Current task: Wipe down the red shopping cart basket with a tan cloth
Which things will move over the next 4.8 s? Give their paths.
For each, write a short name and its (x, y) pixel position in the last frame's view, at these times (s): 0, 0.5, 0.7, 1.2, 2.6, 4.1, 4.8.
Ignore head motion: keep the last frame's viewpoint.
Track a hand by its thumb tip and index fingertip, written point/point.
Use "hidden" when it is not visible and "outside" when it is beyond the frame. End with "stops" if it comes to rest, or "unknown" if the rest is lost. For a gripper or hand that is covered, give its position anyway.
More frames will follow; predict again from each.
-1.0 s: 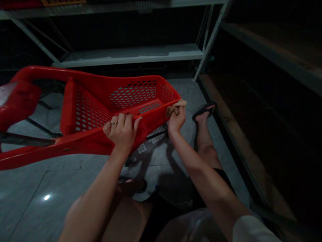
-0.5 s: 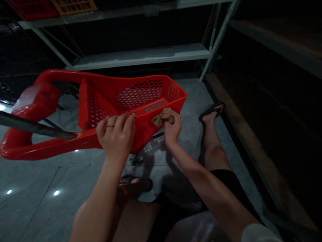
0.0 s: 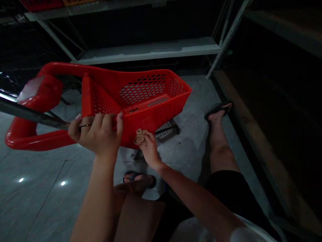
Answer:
red shopping cart: (121, 109) (114, 108) (114, 108) (116, 109) (88, 103) (98, 88) (51, 76)
tan cloth: (140, 137) (132, 145) (138, 146) (127, 140) (106, 125) (134, 114) (110, 124)
left hand: (121, 117)/(118, 119) (118, 119)/(117, 119) (117, 120)/(117, 119) (118, 122)/(117, 121) (32, 135)/(54, 126) (69, 124)/(85, 106) (142, 136)/(128, 126)
right hand: (144, 140)/(140, 134) (137, 146)/(131, 145) (142, 144)/(137, 141) (123, 140)/(118, 140) (113, 119)/(100, 114) (136, 118)/(135, 104) (100, 128)/(77, 55)

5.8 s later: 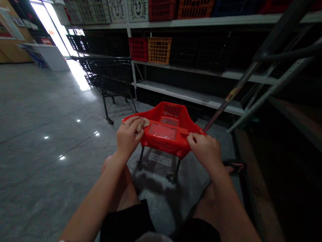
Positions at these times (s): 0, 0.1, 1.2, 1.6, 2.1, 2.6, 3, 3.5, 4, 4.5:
red shopping cart: (166, 130) (168, 132) (198, 138) (207, 142) (213, 142) (222, 147) (210, 147) (198, 145) (193, 153) (195, 149)
tan cloth: (143, 124) (145, 126) (227, 145) (186, 127) (243, 148) (208, 140) (185, 140) (208, 138) (226, 137) hidden
left hand: (146, 129)/(149, 122) (148, 130)/(151, 124) (240, 170)/(252, 158) (184, 128)/(191, 123) (232, 148)/(239, 143) (218, 157)/(226, 147) (178, 141)/(189, 140) (203, 168)/(222, 176) (227, 139)/(231, 142) (224, 177)/(228, 180)
right hand: (191, 135)/(190, 142) (194, 137)/(193, 143) (240, 155)/(238, 159) (244, 154)/(241, 160) (260, 162)/(255, 170) (243, 150)/(236, 143) (231, 151)/(225, 152) (246, 147)/(235, 145) (251, 149)/(238, 139) (255, 149)/(243, 142)

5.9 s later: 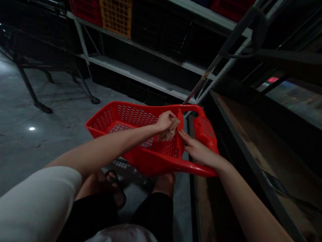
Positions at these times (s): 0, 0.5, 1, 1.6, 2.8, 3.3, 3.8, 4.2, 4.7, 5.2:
tan cloth: (170, 130) (177, 151) (177, 121) (177, 147) (163, 130) (178, 151) (177, 157) (188, 171) (101, 150) (230, 182)
left hand: (172, 121)/(175, 119) (175, 150)/(177, 147) (174, 120)/(176, 115) (175, 163)/(181, 159) (164, 135)/(165, 133) (176, 154)/(176, 150) (187, 150)/(186, 158) (178, 176)/(183, 169) (100, 147)/(105, 146) (222, 180)/(222, 171)
right hand: (183, 146)/(175, 128) (193, 146)/(181, 133) (194, 146)/(183, 133) (194, 145)/(183, 135) (196, 143)/(186, 136) (194, 143)/(185, 135) (193, 142)/(184, 137) (191, 141)/(183, 137) (188, 140)/(181, 136) (189, 140)/(179, 138)

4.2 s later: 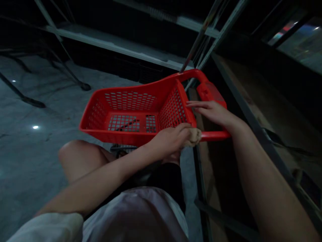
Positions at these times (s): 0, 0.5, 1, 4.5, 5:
red shopping cart: (153, 111) (156, 115) (154, 116) hidden (165, 116)
tan cloth: (193, 137) (106, 132) (235, 139) (134, 131) (137, 126)
left hand: (184, 143)/(188, 137) (104, 129)/(108, 128) (227, 138)/(227, 132) (135, 136)/(139, 134) unknown

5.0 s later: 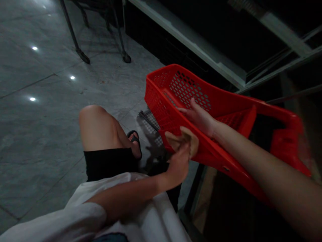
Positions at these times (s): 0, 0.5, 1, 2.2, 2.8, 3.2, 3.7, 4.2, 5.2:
red shopping cart: (211, 124) (221, 127) (220, 126) (194, 99) (198, 94) (197, 98) (198, 98) (201, 95) (201, 96)
tan cloth: (169, 118) (180, 115) (155, 99) (168, 132) (182, 137) (188, 136) (187, 131) (173, 126) (166, 125)
right hand: (191, 96)/(167, 112) (192, 105)/(171, 118) (186, 130)/(181, 116) (205, 120)/(196, 117) (190, 137)/(186, 136) (198, 140)/(195, 138) (189, 135)/(185, 132) (190, 138)/(186, 135) (190, 138)/(184, 135)

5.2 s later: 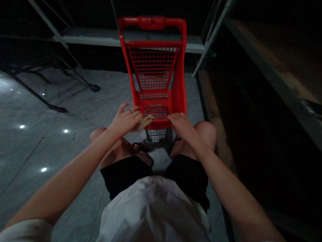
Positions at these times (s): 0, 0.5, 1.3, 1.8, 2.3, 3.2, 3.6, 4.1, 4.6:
red shopping cart: (157, 82) (157, 79) (160, 81) (155, 84) (152, 82) (147, 81) (141, 84) (138, 88) (144, 86)
tan cloth: (144, 122) (167, 123) (158, 124) (151, 129) (150, 120) (146, 133) (149, 123) (110, 62) (126, 96)
left hand: (141, 117)/(143, 120) (162, 117)/(163, 118) (154, 120)/(155, 119) (150, 117)/(152, 122) (145, 122)/(152, 118) (150, 123)/(158, 121) (154, 99)/(159, 96) (93, 62)/(103, 49) (98, 59)/(110, 57)
right hand: (172, 121)/(167, 121) (170, 121)/(167, 121) (162, 129)/(168, 121) (160, 136)/(165, 130) (160, 134)/(164, 132) (153, 135)/(155, 124) (150, 99)/(147, 103) (99, 55)/(101, 55) (122, 96)/(120, 97)

